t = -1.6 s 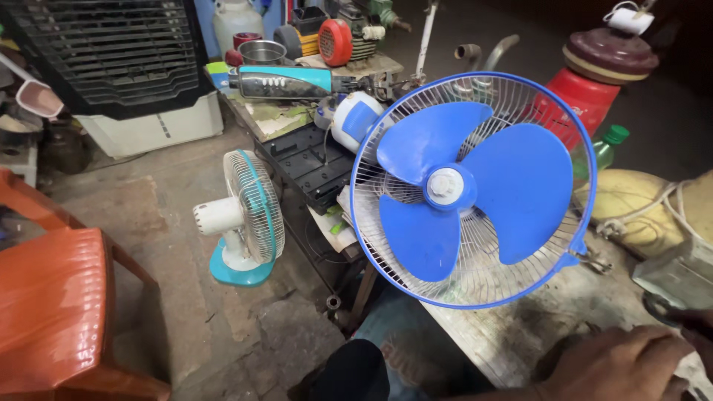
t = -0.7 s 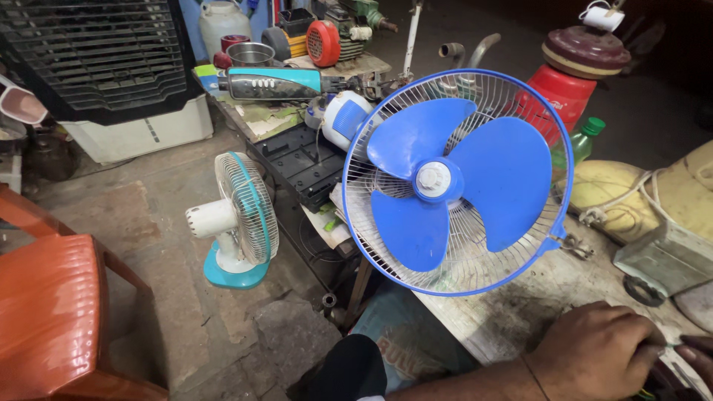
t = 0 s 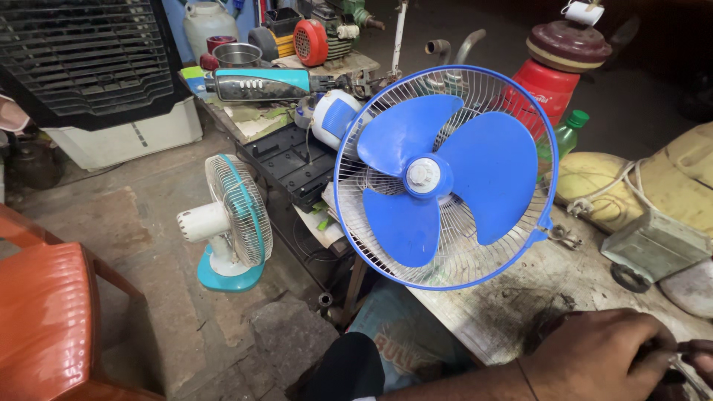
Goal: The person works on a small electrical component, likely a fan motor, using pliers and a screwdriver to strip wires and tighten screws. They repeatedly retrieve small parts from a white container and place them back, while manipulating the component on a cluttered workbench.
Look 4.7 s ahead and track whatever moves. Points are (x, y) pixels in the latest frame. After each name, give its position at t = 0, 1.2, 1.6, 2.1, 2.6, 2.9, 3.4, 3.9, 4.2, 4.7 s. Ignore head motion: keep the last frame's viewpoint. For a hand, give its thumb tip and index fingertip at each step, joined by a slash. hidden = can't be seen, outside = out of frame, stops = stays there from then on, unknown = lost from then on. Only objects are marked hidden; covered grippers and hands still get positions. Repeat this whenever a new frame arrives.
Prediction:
left hand: (670, 363)/(660, 350) (651, 386)/(707, 375) outside/(696, 373) (621, 390)/(653, 372) (627, 395)/(633, 373) (606, 390)/(626, 370) (601, 388)/(624, 372) (592, 388)/(620, 369) (587, 388)/(608, 370) (589, 388)/(616, 374)
right hand: (645, 316)/(649, 308) (634, 347)/(652, 345) (631, 357)/(651, 358) (638, 390)/(657, 388) outside/(652, 399) outside outside/(639, 400) outside outside (608, 400)/outside

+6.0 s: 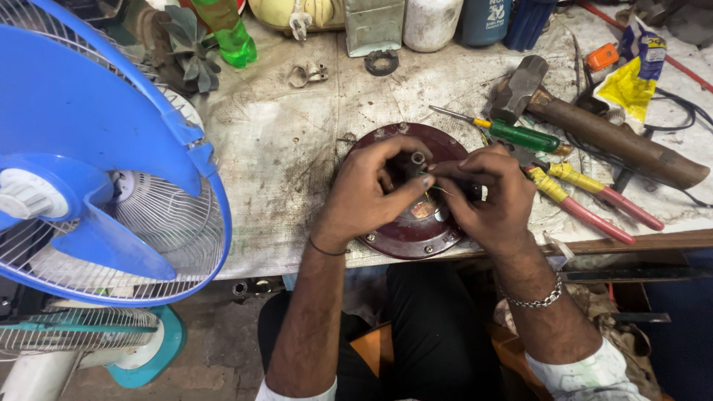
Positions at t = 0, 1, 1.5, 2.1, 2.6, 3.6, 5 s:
pliers with red and yellow handles: (554, 180) (554, 180) (554, 180) (554, 180) (557, 180) (518, 201) (501, 186)
thin green wire: (437, 175) (454, 170) (463, 166) (462, 171) (460, 170) (450, 143) (436, 152)
right hand: (438, 176)/(470, 159) (474, 175)/(481, 163) (502, 163)/(505, 143) (496, 201)/(502, 155) (545, 184)/(549, 146) (543, 222)/(531, 212) (487, 212)/(480, 182)

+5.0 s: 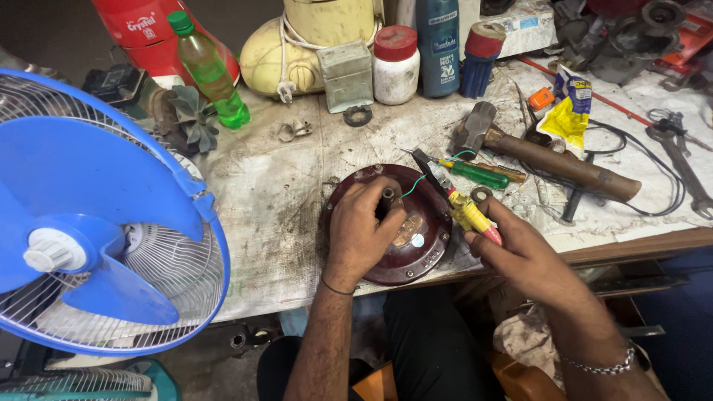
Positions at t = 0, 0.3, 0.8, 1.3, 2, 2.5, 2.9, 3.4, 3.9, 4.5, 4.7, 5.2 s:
pliers with red and yellow handles: (465, 211) (465, 213) (464, 216) (461, 223) (459, 225) (458, 224) (460, 220) (466, 220) (460, 223) (463, 223) (462, 210) (467, 225)
left hand: (399, 209)/(396, 195) (399, 207)/(397, 197) (426, 195)/(416, 184) (419, 191)/(417, 186) (412, 186)/(411, 183) (411, 187)/(410, 184) (416, 188)/(416, 185) (419, 190)/(419, 190) (413, 191)/(414, 185) (416, 193)/(417, 190) (418, 192)/(421, 188) (408, 196)/(406, 189)
right hand: (466, 238)/(457, 212) (466, 246)/(461, 220) (468, 250)/(460, 222) (466, 254)/(457, 235) (464, 255)/(464, 252) (458, 253)/(460, 242) (469, 258)/(473, 239) (469, 255)/(468, 235) (462, 254)/(461, 242) (462, 255)/(461, 241) (462, 243)/(468, 232) (465, 260)/(475, 240)

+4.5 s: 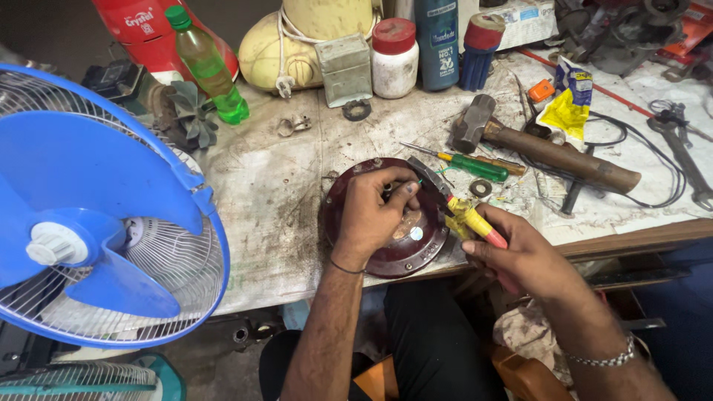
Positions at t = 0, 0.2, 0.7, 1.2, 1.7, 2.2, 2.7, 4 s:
pliers with red and yellow handles: (462, 216) (462, 204) (465, 219) (452, 220) (452, 216) (451, 225) (460, 223) (506, 208)
thin green wire: (419, 184) (421, 183) hidden hidden hidden hidden hidden (405, 189)
left hand: (415, 187)/(416, 184) (417, 186)/(421, 182) (407, 190)/(405, 183) (404, 194)/(402, 189) (405, 192)/(414, 191) (417, 190)/(410, 196) (424, 188)/(413, 194) (399, 196)/(405, 184)
right hand: (462, 249)/(460, 235) (461, 237)/(468, 225) (464, 253)/(474, 234) (460, 250)/(457, 222) (468, 247)/(464, 225) (447, 262)/(456, 248) (471, 260)/(456, 230) (422, 195)/(416, 179)

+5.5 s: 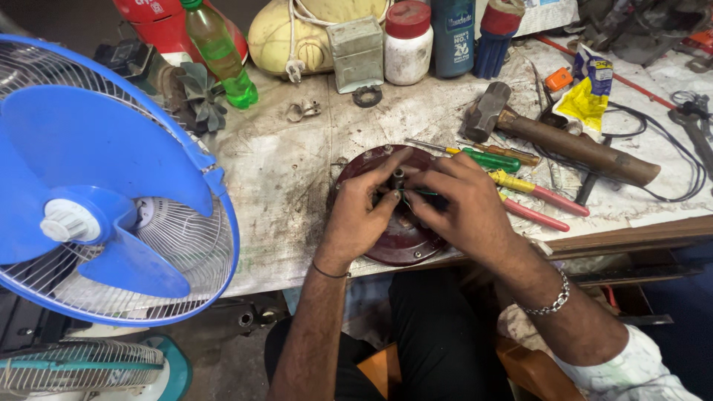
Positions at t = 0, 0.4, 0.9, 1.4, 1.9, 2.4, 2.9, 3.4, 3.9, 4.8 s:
thin green wire: (408, 189) (421, 184) (425, 182) (425, 187) (427, 183) (426, 186) (426, 185) (416, 190) (404, 200) (404, 200)
small dark metal bracket: hidden hidden hidden hidden hidden hidden hidden hidden (540, 58) (490, 79)
left hand: (399, 195)/(409, 148) (406, 190)/(408, 159) (415, 180)/(415, 163) (417, 187)/(417, 172) (417, 186)/(414, 175) (414, 188)/(411, 176) (411, 186)/(415, 156) (405, 169)/(405, 161) (400, 175)/(406, 168) (400, 178)/(405, 170)
right hand: (411, 201)/(411, 178) (426, 196)/(422, 171) (436, 188)/(440, 175) (433, 185)/(436, 177) (438, 182)/(437, 169) (442, 168)/(446, 169) (508, 76)/(511, 77) (475, 49)/(483, 18) (507, 37)/(527, 35) (513, 85)/(516, 63)

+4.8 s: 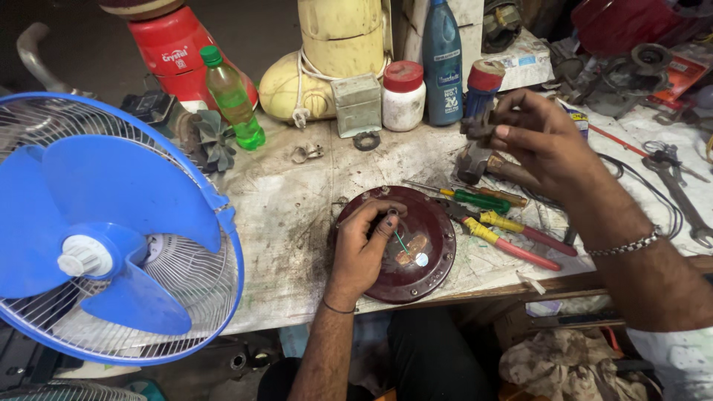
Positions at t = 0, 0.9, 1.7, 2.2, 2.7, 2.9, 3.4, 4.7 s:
metal clamp with terminal block: (306, 153) (306, 153) (306, 153) (306, 153) (316, 150) (314, 151) (320, 138) (457, 197)
small dark metal bracket: (478, 128) (424, 185) hidden hidden hidden hidden hidden hidden
left hand: (397, 217)/(402, 209) (395, 217)/(400, 210) (396, 217)/(401, 211) (393, 218)/(399, 211) (323, 140)/(321, 112) (319, 151)/(321, 129) (335, 133)/(336, 95) (443, 210)/(467, 175)
right hand: (499, 133)/(500, 114) (436, 185)/(428, 176) (450, 189)/(468, 177) (483, 164)/(470, 173) (468, 184)/(492, 148) (467, 190)/(485, 159) (461, 189)/(479, 159) (469, 190)/(473, 177)

